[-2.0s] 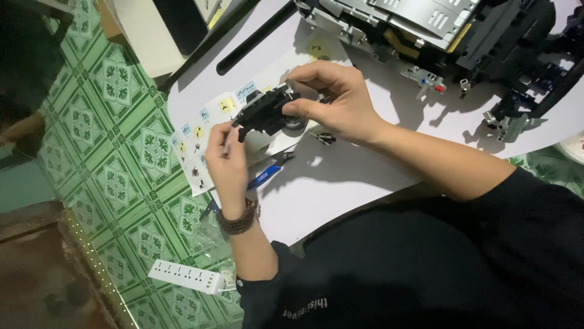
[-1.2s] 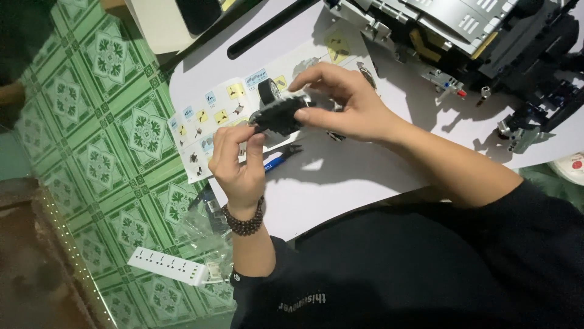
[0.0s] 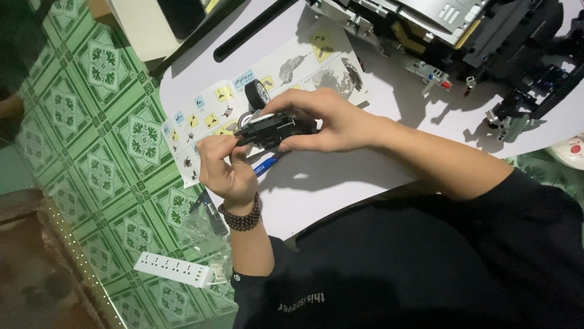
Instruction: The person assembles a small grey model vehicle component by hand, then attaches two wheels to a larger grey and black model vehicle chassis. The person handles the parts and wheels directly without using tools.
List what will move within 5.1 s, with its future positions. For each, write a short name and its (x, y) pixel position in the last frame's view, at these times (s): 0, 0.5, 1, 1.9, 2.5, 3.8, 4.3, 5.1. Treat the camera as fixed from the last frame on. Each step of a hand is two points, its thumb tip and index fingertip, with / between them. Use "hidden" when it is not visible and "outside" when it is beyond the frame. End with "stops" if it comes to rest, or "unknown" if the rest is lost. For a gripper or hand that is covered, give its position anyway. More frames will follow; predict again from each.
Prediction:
small grey model panel assembly: (274, 129) (273, 123) (274, 130) (264, 108) (264, 123) (259, 132) (264, 128) (261, 122)
left hand: (242, 142)/(240, 140) (206, 155)/(234, 133) (254, 143)/(249, 138) (243, 127)/(239, 120) (221, 143)/(243, 134) (241, 155)/(259, 171) (255, 152)/(256, 170) (266, 154)/(271, 149)
right hand: (280, 140)/(261, 108) (279, 135)/(260, 100) (281, 135)/(263, 126) (288, 124)/(272, 106) (279, 127)/(278, 131) (274, 132)/(273, 141) (267, 130)/(261, 141) (277, 112)/(250, 132)

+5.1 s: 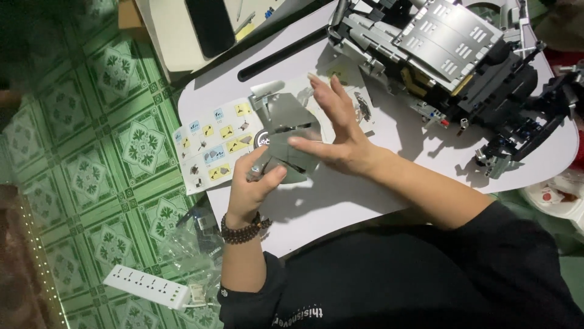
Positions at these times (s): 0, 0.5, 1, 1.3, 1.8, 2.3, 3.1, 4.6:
small grey model panel assembly: (287, 135) (271, 126) (274, 126) (281, 121) (288, 120) (288, 118) (284, 118) (283, 123)
left hand: (286, 165)/(290, 161) (279, 159)/(276, 161) (283, 155)/(280, 160) (289, 152)/(285, 153) (294, 151)/(290, 154) (296, 150)/(288, 161) (288, 154)/(284, 152) (286, 157)/(281, 154)
right hand: (302, 128)/(280, 141) (315, 135)/(299, 102) (313, 133)/(298, 105) (303, 142)/(298, 101) (295, 136)/(294, 95) (296, 136)/(294, 97) (297, 142)/(297, 85) (301, 143)/(300, 85)

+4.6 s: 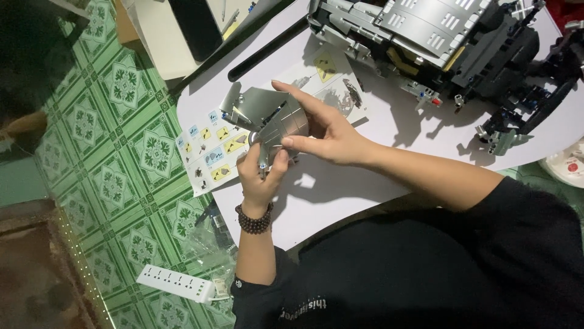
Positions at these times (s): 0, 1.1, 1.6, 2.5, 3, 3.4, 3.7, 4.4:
small grey model panel assembly: (269, 119) (271, 118) (270, 118) (262, 123) (263, 68) (293, 53) (300, 58) (295, 57)
left hand: (279, 152)/(276, 149) (259, 149)/(277, 159) (267, 139)/(273, 164) (254, 137)/(265, 157) (256, 71)/(254, 94) (285, 51)/(278, 77) (296, 60)/(283, 82) (263, 134)/(258, 120)
right hand: (285, 138)/(275, 80) (287, 135)/(275, 89) (292, 116)/(276, 86) (298, 107)/(280, 80) (289, 140)/(289, 103) (303, 130)/(303, 100) (310, 130)/(306, 100) (342, 319)/(313, 311)

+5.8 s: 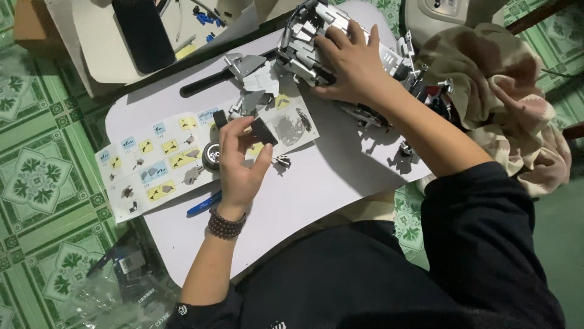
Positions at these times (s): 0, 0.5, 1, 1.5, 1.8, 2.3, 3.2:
black wheel with silver rim: (263, 132) (281, 139) (293, 136) (292, 139) (290, 147) (292, 137) (285, 140)
large grey and black model car chassis: (360, 78) (360, 76) (358, 73) (354, 72) (362, 72) (374, 68) (341, 96)
left hand: (267, 145)/(254, 120) (288, 155)/(274, 126) (297, 153)/(287, 124) (296, 158)/(284, 126) (291, 167)/(283, 132) (296, 156)/(286, 124) (290, 156)/(268, 123)
right hand: (313, 92)/(315, 39) (357, 0)/(362, 1) (331, 41)/(335, 12) (330, 42)/(334, 27) (339, 33)/(345, 19) (355, 29)/outside (318, 73)/(315, 46)

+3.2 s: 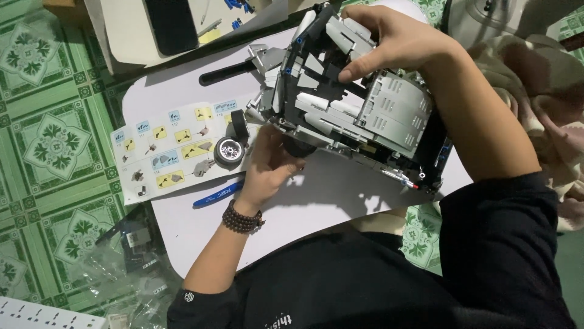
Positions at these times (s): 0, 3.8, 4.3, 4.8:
black wheel with silver rim: (298, 144) (303, 154) (312, 145) (321, 135)
left hand: (302, 162)/(283, 125) (288, 154)/(298, 126) (300, 157)/(283, 128) (302, 146)/(287, 118)
right hand: (343, 79)/(344, 49) (345, 81)/(331, 43) (342, 80)/(331, 41) (343, 78)/(329, 50)

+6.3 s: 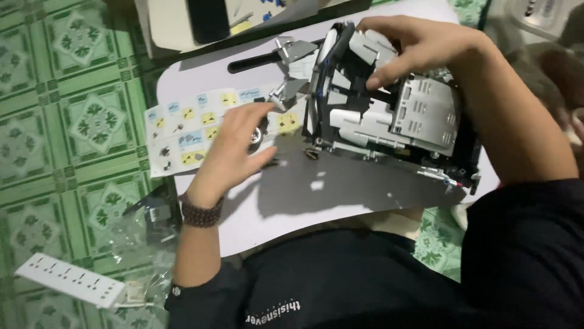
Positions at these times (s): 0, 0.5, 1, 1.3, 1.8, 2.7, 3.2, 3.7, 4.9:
black wheel with silver rim: (254, 138) (240, 124) (301, 119) (325, 97) (373, 90) (383, 94) (386, 108) (387, 110) (367, 122)
large grey and black model car chassis: (392, 110) (418, 112) (459, 114) (469, 120) (479, 115) (479, 116) (478, 117) (472, 118) (442, 120)
left hand: (275, 150)/(273, 108) (253, 135)/(237, 105) (300, 136)/(298, 94) (311, 92)/(328, 67) (372, 110)/(365, 75) (383, 109)/(393, 74) (383, 111)/(393, 82) (385, 124)/(404, 84) (389, 127)/(379, 97)
right hand: (371, 85)/(352, 57) (371, 107)/(380, 67) (378, 101)/(369, 101) (396, 109)/(392, 101) (378, 139)/(400, 101) (376, 143)/(399, 99) (375, 141)/(405, 94) (373, 146)/(401, 96) (375, 155)/(385, 117)

